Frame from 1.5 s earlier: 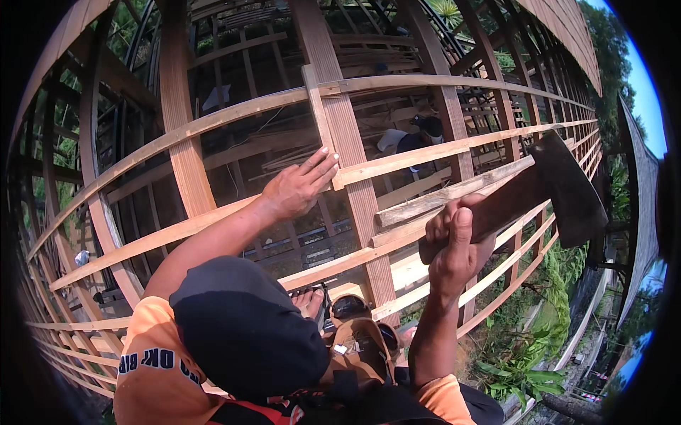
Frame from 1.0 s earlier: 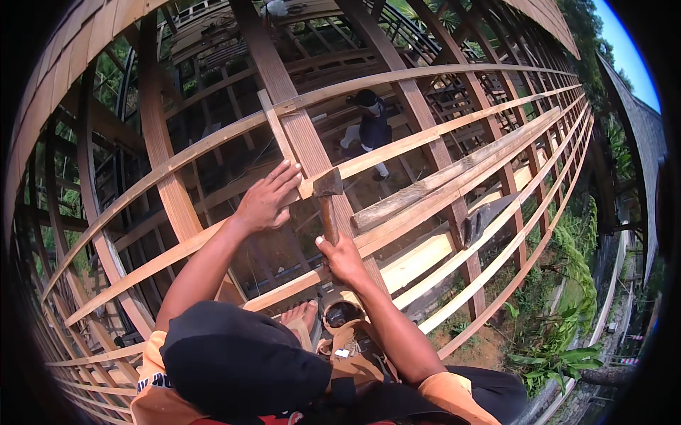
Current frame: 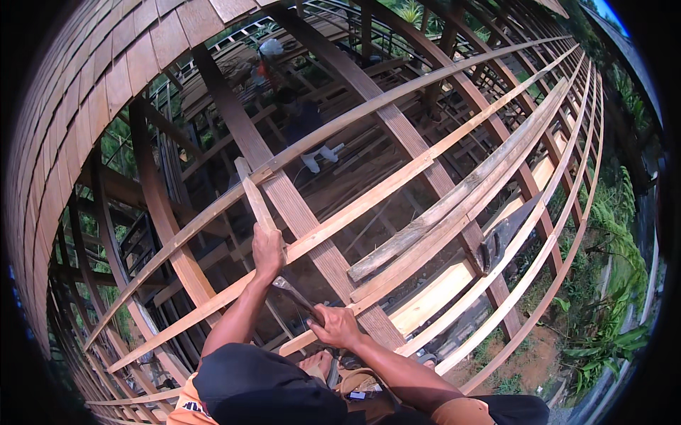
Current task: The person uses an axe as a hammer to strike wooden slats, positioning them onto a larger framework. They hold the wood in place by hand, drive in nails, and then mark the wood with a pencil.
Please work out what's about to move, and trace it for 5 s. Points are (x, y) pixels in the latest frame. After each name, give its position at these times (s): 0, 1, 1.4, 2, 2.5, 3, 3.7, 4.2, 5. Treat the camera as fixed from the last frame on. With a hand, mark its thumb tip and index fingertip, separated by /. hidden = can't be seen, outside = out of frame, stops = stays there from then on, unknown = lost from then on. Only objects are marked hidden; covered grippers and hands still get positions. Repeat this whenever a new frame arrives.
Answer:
axe with wooden handle: (298, 299) (315, 282) (316, 281) (316, 284) (320, 285) (290, 269) (293, 276) stops
short notched wooden spacer stick: (260, 207) (175, 277) (176, 276) (175, 282) (179, 275) (170, 281) stops
left hand: (275, 233)/(267, 228) (186, 293)/(186, 297) (190, 295)/(194, 302) (191, 307)/(173, 307) (200, 302)/(189, 302) (282, 374)/(277, 358) (364, 381)/(365, 377) stops
right hand: (308, 323)/(315, 313) (320, 311)/(329, 304) (320, 309)/(329, 302) (321, 311)/(331, 305) (319, 309)/(330, 301) (309, 308)/(318, 299) (304, 308)/(313, 297) stops

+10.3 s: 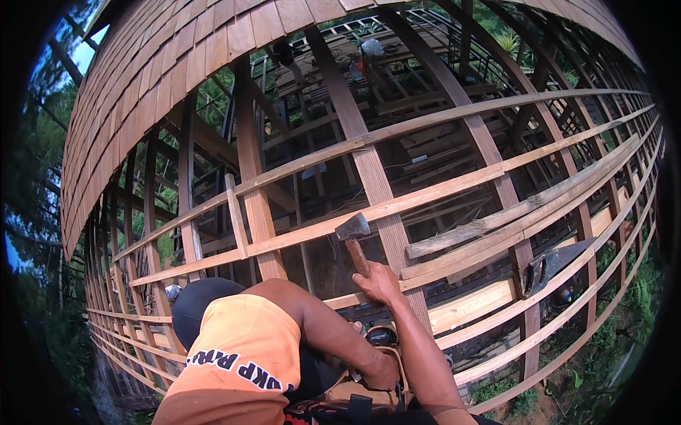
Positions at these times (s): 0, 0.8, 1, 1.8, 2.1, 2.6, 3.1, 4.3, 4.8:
axe with wooden handle: (354, 243) (355, 244) (357, 245) (351, 242) (352, 244) (352, 247) (380, 246) (263, 238) (265, 235)
metal nail: hidden hidden hidden hidden hidden hidden (241, 252) (261, 247) (263, 248)
left hand: (372, 381)/(376, 379) (371, 380)/(377, 379) (372, 379)/(378, 379) (366, 385)/(371, 383) (351, 320)/(364, 315) (229, 256)/(234, 256) (252, 248)/(251, 246) (270, 245)/(270, 244) (272, 247)/(272, 248)
right hand: (356, 275)/(364, 272) (357, 275)/(364, 272) (357, 276)/(365, 273) (354, 276)/(358, 269) (354, 277)/(359, 273) (355, 278)/(363, 274) (373, 275)/(383, 274) (281, 258)/(274, 240) (275, 264)/(263, 242)

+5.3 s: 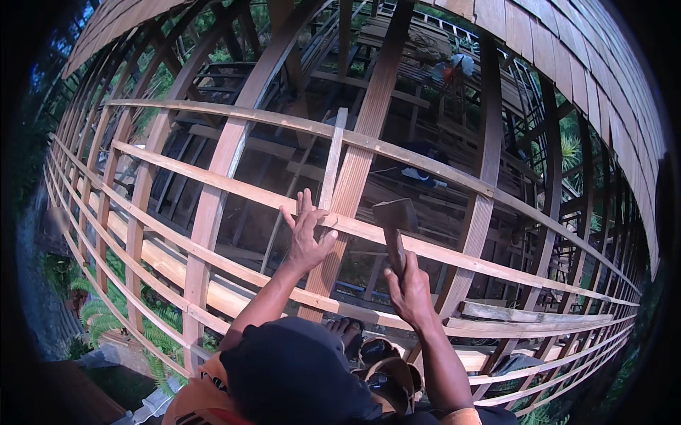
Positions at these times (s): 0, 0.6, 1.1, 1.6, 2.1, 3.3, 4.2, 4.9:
axe with wooden handle: (395, 234) (381, 262) (376, 270) (378, 266) (362, 217) (460, 196) (411, 195) (520, 283)
left hand: (334, 230)/(325, 214) (322, 176)/(311, 171) (317, 188)/(304, 179) (319, 191)/(307, 184) (329, 186)/(315, 184) stops
right hand: (389, 270)/(399, 257) (379, 292)/(387, 279) (371, 299)/(379, 289) (374, 298)/(382, 291) (367, 255)/(373, 234) (402, 253)/(423, 217) (386, 242)/(401, 223) (418, 265)/(434, 237)

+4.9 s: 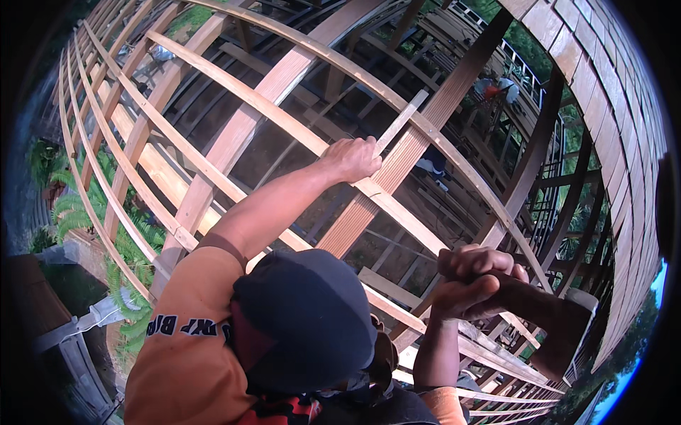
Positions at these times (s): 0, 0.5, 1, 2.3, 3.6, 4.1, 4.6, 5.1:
axe with wooden handle: (537, 313) (512, 293) (536, 316) (519, 199) (387, 233) (419, 235) (429, 230) (429, 234)
short notched wooden spacer stick: (395, 127) (396, 131) (396, 130) (385, 129) (381, 127) stops
right hand: (467, 269)/(481, 249) (444, 271)/(462, 247) (475, 278)/(495, 251) (455, 243)/(456, 231) (370, 269)/(378, 264) (401, 259)/(410, 247) (425, 248)/(434, 237) (425, 254)/(436, 237)

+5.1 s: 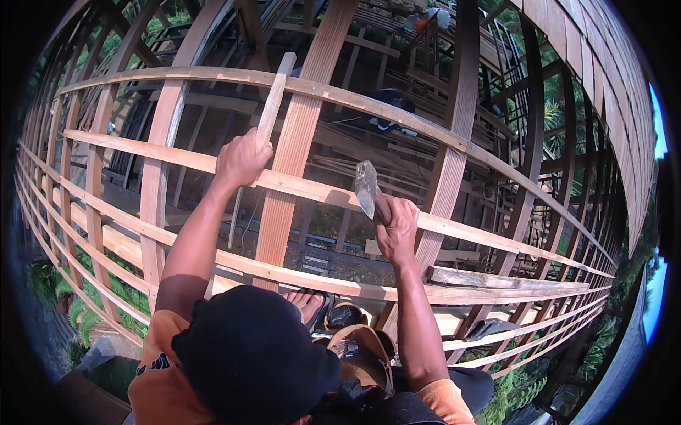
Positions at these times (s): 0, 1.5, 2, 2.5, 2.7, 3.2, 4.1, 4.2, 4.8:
axe with wooden handle: (371, 195) (367, 195) (341, 161) (347, 163) (344, 163) (345, 161) (396, 169) (400, 171) (399, 174)
short notched wooden spacer stick: (270, 114) (201, 214) (183, 213) (45, 329) hidden hidden (122, 162) (123, 124) (158, 97)
left hand: (268, 145)/(256, 143) (230, 240)/(232, 244) (196, 225)/(203, 231) (69, 350)/(77, 337) unknown
right hand: (376, 218)/(379, 195) (375, 220)/(376, 196) (356, 195)/(360, 187) (356, 193)/(355, 188) (355, 190)/(350, 186) (355, 194)/(357, 187) (391, 192)/(399, 188) (392, 192)/(400, 191) (390, 195)/(395, 196)

